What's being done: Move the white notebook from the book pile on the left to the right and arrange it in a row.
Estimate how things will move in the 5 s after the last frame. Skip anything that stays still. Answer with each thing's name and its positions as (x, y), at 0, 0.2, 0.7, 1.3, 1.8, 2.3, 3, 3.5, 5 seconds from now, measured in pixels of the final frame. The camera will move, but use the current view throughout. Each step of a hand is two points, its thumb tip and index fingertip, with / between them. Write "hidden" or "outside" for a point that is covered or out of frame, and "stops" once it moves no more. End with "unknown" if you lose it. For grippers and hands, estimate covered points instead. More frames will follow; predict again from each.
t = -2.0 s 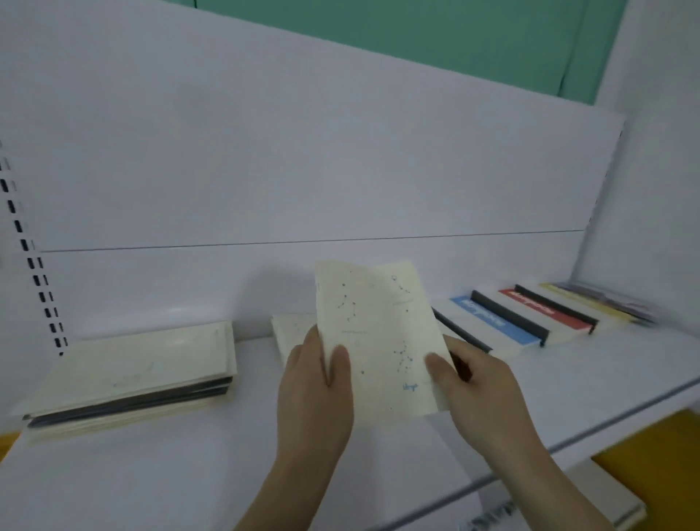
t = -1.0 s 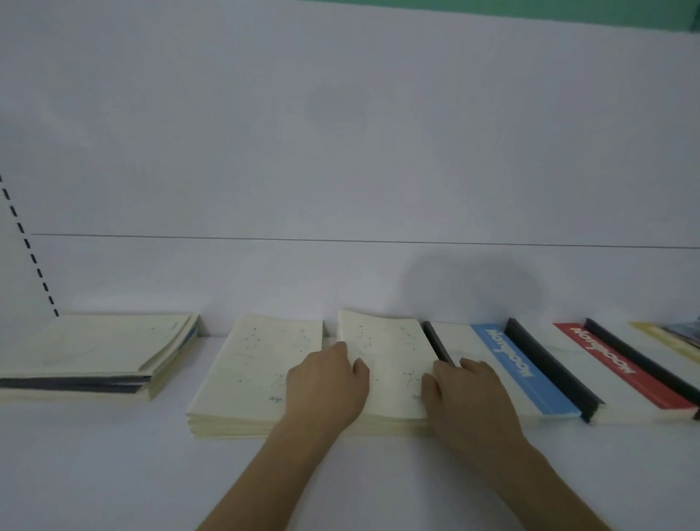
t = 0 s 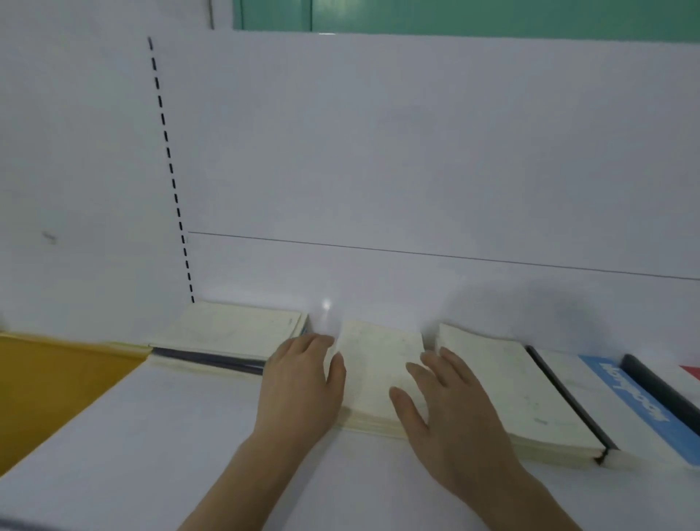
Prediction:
white patterned notebook: (220, 334) (212, 332) (194, 325) (148, 307) (123, 316) (93, 297) (153, 269) (321, 301) hidden
white notebook with faint markings: hidden hidden hidden hidden (238, 327) (164, 271) (208, 302) (372, 337) (334, 350)
left hand: (335, 357)/(331, 348) (254, 356)/(252, 341) (195, 354)/(207, 330) (176, 327)/(177, 302) (114, 325)/(123, 298) (99, 311)/(103, 281) (188, 304)/(203, 291) (344, 333)/(340, 336) (308, 357)/(300, 340)
right hand: (398, 388)/(411, 371) (306, 376)/(325, 357) (263, 370)/(263, 353) (162, 372)/(183, 357) (260, 354)/(261, 365) (205, 292)/(226, 292) (231, 364)/(294, 316) (375, 400)/(422, 338) (327, 378)/(342, 345)

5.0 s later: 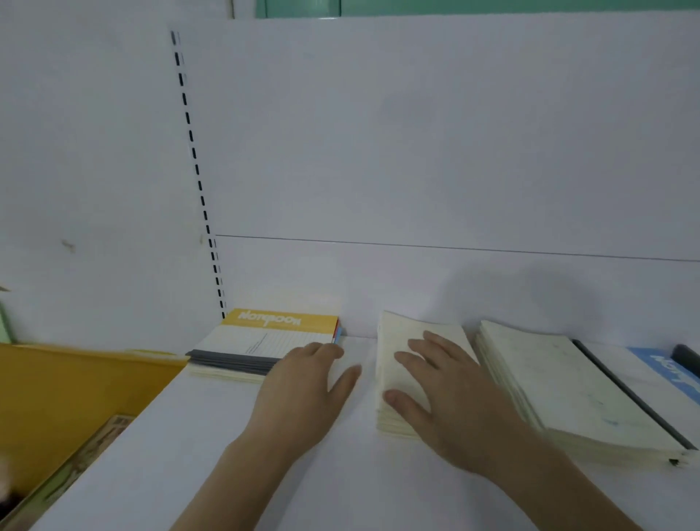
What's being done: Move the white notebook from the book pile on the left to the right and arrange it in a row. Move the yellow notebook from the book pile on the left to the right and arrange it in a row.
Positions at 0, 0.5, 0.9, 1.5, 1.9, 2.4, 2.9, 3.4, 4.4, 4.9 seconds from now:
yellow-striped notebook: (268, 334) (245, 335) (227, 297) (174, 325) (133, 315) (243, 259) hidden hidden hidden hidden
yellow-striped notebook: hidden hidden (241, 336) (285, 339) (267, 294) (242, 310) (465, 377) outside outside outside
left hand: (360, 364)/(346, 345) (252, 361)/(259, 346) (227, 319)/(216, 286) (156, 333)/(166, 301) (128, 331)/(128, 293) (217, 342)/(209, 303) (403, 369)/(397, 314) outside outside outside
right hand: (388, 386)/(392, 349) (282, 365)/(307, 345) (287, 335)/(299, 358) (276, 358)/(300, 347) (300, 305)/(307, 329) (215, 396)/(224, 365) (478, 484)/(562, 409) outside outside outside

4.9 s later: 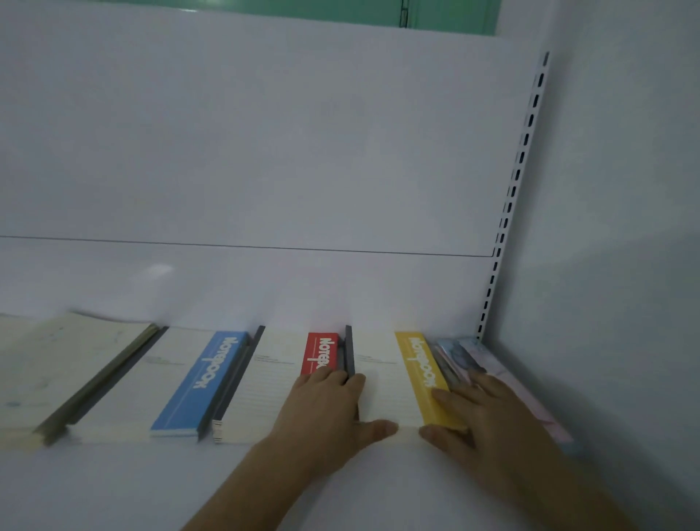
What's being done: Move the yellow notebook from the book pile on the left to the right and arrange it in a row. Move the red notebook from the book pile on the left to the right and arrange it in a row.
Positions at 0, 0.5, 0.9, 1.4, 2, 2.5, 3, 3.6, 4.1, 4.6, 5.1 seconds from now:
left hand: (394, 421)/(363, 381) (394, 426)/(358, 385) (327, 375)/(307, 334) outside outside outside outside outside outside outside outside
right hand: (422, 426)/(437, 406) (422, 433)/(427, 379) (346, 410)/(363, 379) outside/(21, 423) outside outside outside outside outside outside outside

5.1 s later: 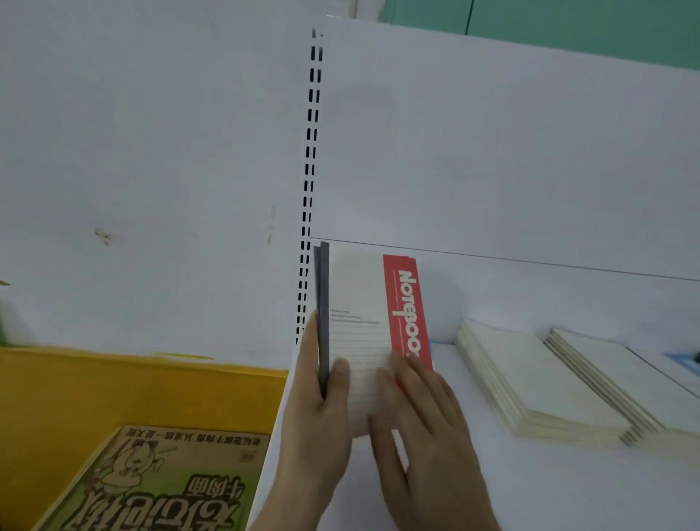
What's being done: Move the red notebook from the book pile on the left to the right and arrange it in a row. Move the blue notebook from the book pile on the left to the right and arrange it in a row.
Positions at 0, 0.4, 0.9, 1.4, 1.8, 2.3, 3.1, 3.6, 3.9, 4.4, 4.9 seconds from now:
red-striped notebook: (318, 296) (442, 309) outside hidden hidden hidden hidden hidden hidden hidden hidden
red-striped notebook: (374, 328) (528, 378) outside outside outside outside outside outside stops
left hand: (344, 358)/(322, 306) (474, 395)/(455, 329) outside outside outside outside outside outside outside outside/(651, 465) (454, 411)/(413, 369)
right hand: (376, 410)/(384, 364) (544, 496)/(590, 396) outside outside outside outside outside outside outside outside/(696, 470) (484, 415)/(461, 362)

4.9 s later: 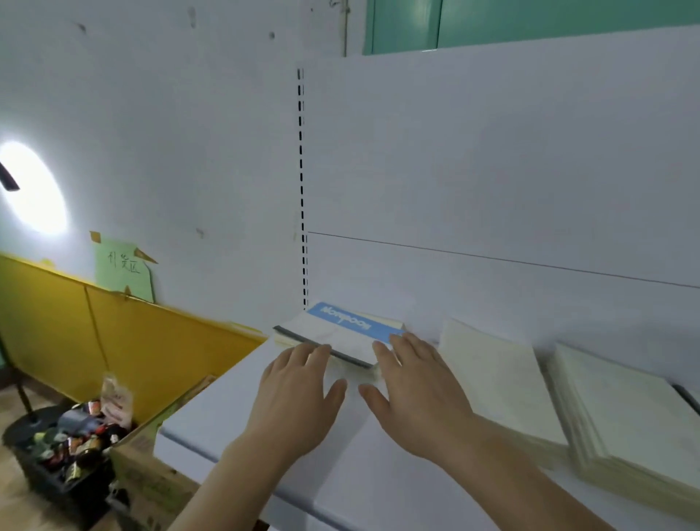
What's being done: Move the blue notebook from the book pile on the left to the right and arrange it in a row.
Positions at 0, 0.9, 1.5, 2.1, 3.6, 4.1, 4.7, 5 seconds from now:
blue-striped notebook: (339, 332) (335, 300) (306, 331) (286, 327) hidden hidden hidden hidden
blue-striped notebook: hidden (318, 328) (359, 343) (303, 290) outside outside outside outside
left hand: (346, 369)/(329, 333) (305, 322)/(303, 288) (261, 322)/(272, 298) (244, 321)/(251, 293) outside outside outside outside
right hand: (363, 375)/(377, 337) (358, 333)/(363, 346) (346, 371)/(366, 326) (303, 333)/(315, 316) outside outside outside outside

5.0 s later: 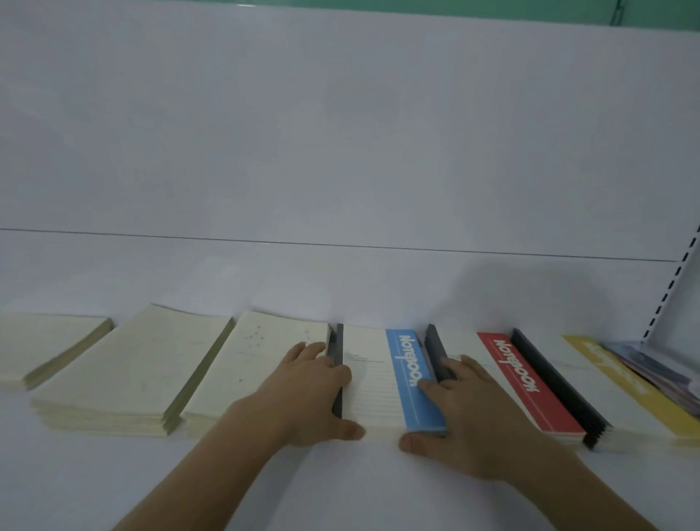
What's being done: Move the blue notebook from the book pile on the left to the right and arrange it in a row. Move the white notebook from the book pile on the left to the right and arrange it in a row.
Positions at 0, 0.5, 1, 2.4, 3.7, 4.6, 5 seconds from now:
blue-striped notebook: (385, 378) (385, 378) (384, 362) stops
plain white notebook: (44, 343) (44, 343) (44, 343) outside outside outside outside
left hand: (365, 429)/(346, 380) (373, 419)/(365, 352) (259, 415)/(245, 357) outside outside outside outside
right hand: (399, 441)/(413, 372) (396, 434)/(404, 361) (294, 443)/(327, 391) outside outside outside outside

